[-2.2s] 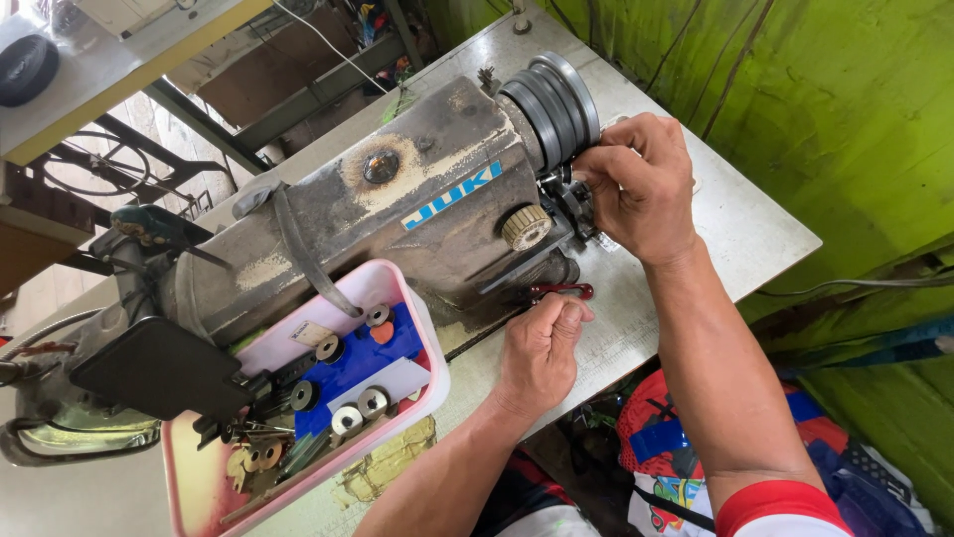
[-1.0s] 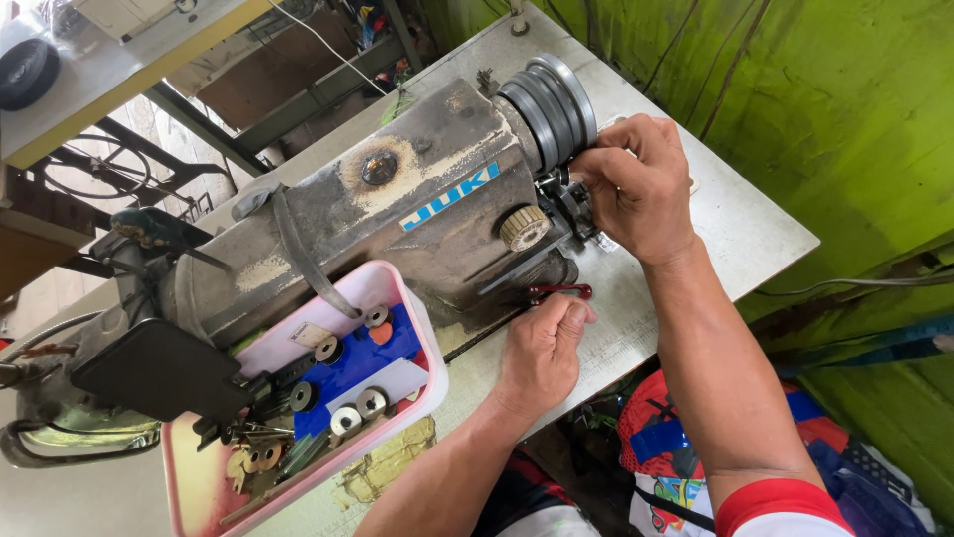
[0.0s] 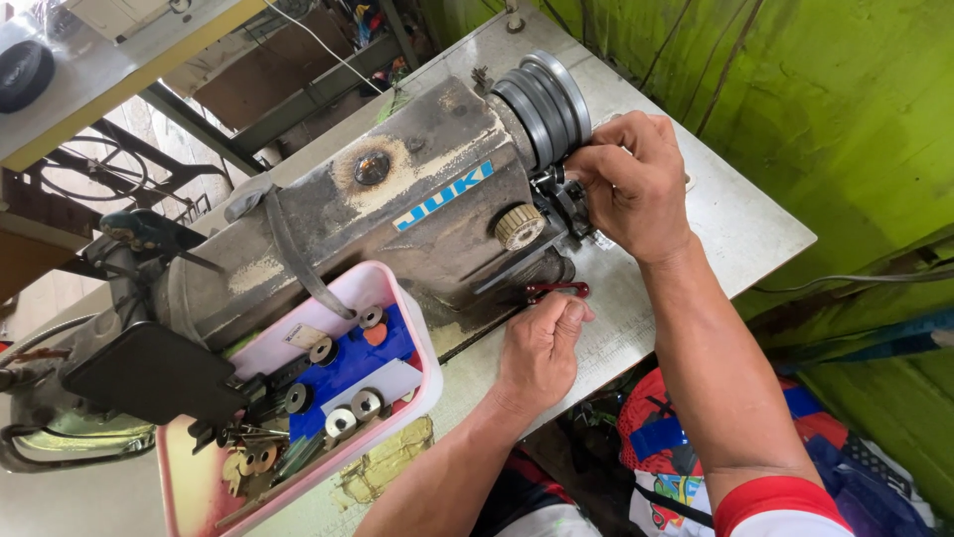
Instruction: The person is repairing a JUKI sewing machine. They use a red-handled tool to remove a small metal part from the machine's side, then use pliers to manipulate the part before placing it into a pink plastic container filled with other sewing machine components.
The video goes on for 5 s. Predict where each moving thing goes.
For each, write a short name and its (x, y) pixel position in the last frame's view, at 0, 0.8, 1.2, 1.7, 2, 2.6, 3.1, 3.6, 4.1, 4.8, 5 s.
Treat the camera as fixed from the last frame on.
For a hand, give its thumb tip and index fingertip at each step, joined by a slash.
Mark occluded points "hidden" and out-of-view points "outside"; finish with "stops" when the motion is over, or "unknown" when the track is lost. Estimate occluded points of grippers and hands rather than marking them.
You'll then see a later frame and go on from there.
small metal bobbin with black thread: (559, 173) (564, 174) (566, 159) (577, 165) (604, 157) (628, 142) (619, 168) (637, 213) (626, 212) (586, 182) (567, 164)
left hand: (577, 304)/(591, 315) (583, 315)/(583, 304) (602, 267)/(596, 246) (588, 360)/(583, 306) (572, 462)/(569, 424) outside/(635, 491) (641, 296)/(584, 200) (644, 333)/(672, 340) (621, 356)/(649, 366) (583, 294)/(603, 301) (581, 279)/(594, 287)
right hand: (567, 156)/(572, 169) (581, 151)/(571, 170) (587, 136)/(580, 155) (606, 142)/(589, 155) (643, 141)/(629, 147) (669, 116)/(652, 132) (664, 133)/(643, 156) (681, 175)/(667, 202) (670, 171)/(648, 195) (614, 154)/(599, 177) (591, 140)/(578, 166)

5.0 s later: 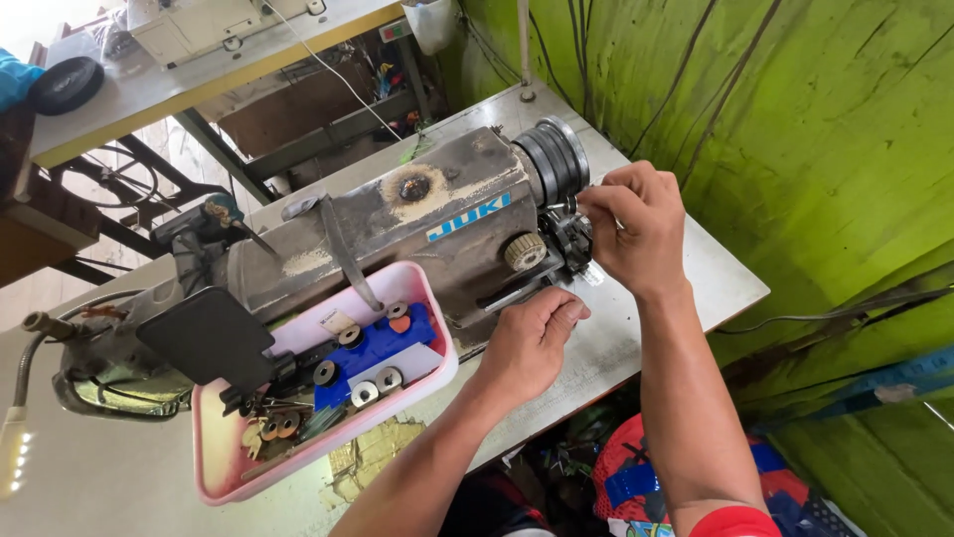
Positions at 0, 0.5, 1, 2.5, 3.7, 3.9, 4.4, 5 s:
left hand: (576, 300)/(586, 310) (574, 318)/(577, 323) (580, 356)/(584, 359) (469, 347)/(491, 320) (594, 312)/(598, 325) (581, 310)/(591, 328) (574, 308)/(586, 327) (589, 317)/(598, 334)

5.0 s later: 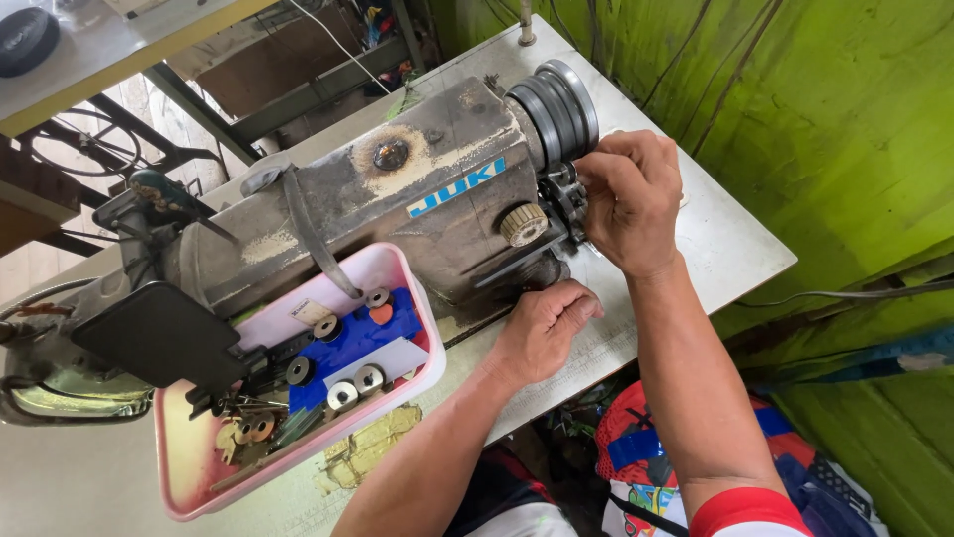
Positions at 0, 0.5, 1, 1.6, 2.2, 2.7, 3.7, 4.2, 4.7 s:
small metal bobbin with black thread: (568, 173) (568, 173) (568, 174) (567, 177) (567, 176) (566, 177) (566, 177) (647, 199) (717, 163)
left hand: (592, 296)/(602, 313) (585, 298)/(594, 322) (579, 295)/(590, 313) (573, 284)/(587, 296) (577, 282)/(589, 290) (576, 284)/(589, 292) (584, 290)/(591, 302) (512, 365)/(538, 372) (429, 402)/(435, 406)
right hand: (591, 154)/(580, 174) (590, 154)/(576, 177) (588, 155)/(579, 178) (582, 160)/(576, 177) (581, 159)/(576, 175) (579, 157)/(576, 176) (583, 160)/(578, 178) (664, 188)/(656, 191) (734, 154)/(734, 164)

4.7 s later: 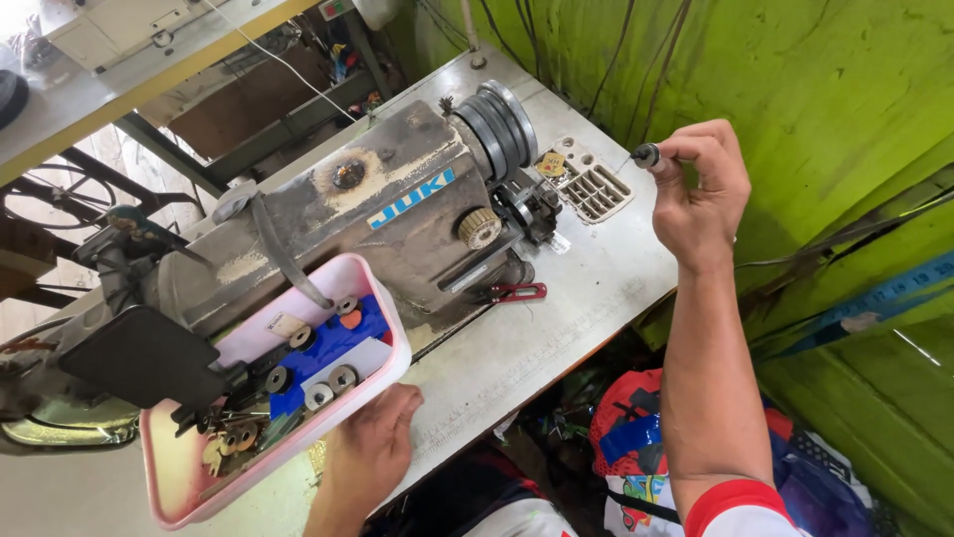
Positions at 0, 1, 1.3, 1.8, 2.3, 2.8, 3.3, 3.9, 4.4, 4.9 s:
small metal bobbin with black thread: (645, 155) (586, 178) (632, 157) (694, 102) (656, 124) (599, 156) (512, 187) stops
left hand: (411, 403)/(417, 407) (453, 339)/(484, 344) (436, 393)/(463, 403) (369, 464)/(392, 466) outside/(330, 508) (560, 344)/(547, 244) (539, 294)/(559, 310) (534, 291)/(553, 310) (533, 318)/(551, 338) (560, 304)/(575, 323)
right hand: (659, 145)/(660, 154) (609, 158)/(602, 174) (638, 150)/(639, 149) (704, 107)/(694, 92) unknown

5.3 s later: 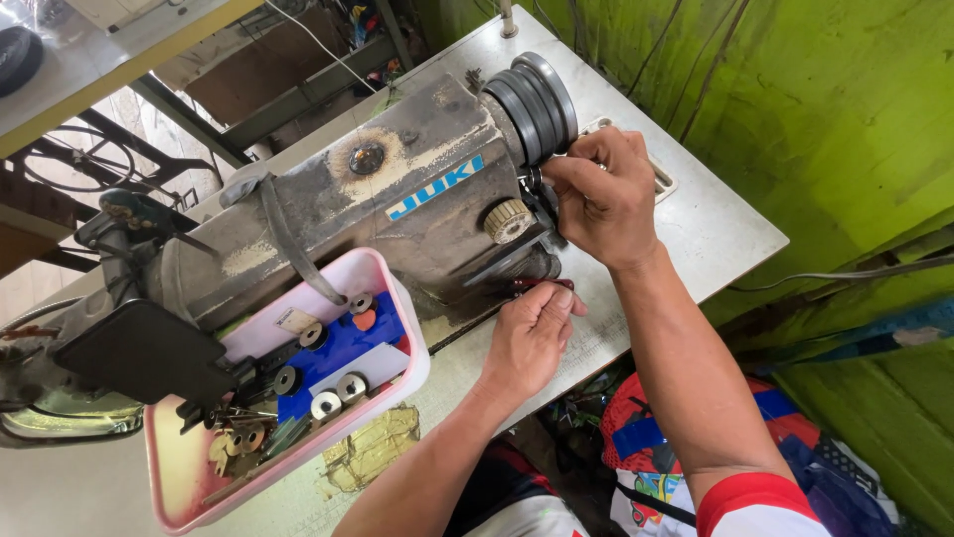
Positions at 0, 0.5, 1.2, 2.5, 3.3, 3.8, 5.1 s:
small metal bobbin with black thread: (535, 176) (537, 174) (627, 200) (556, 219) (763, 149) (695, 148) (574, 214)
left hand: (564, 292)/(583, 314) (558, 280)/(576, 302) (515, 367)/(534, 369) (570, 354)/(545, 305) (459, 317)/(469, 313) (610, 336)/(626, 344) (504, 395)/(512, 390)
right hand: (545, 160)/(544, 171) (551, 164)/(541, 167) (666, 180)/(647, 168) (571, 194)/(543, 196) (757, 139)/(759, 133) (687, 141)/(681, 139) (566, 222)/(550, 218)

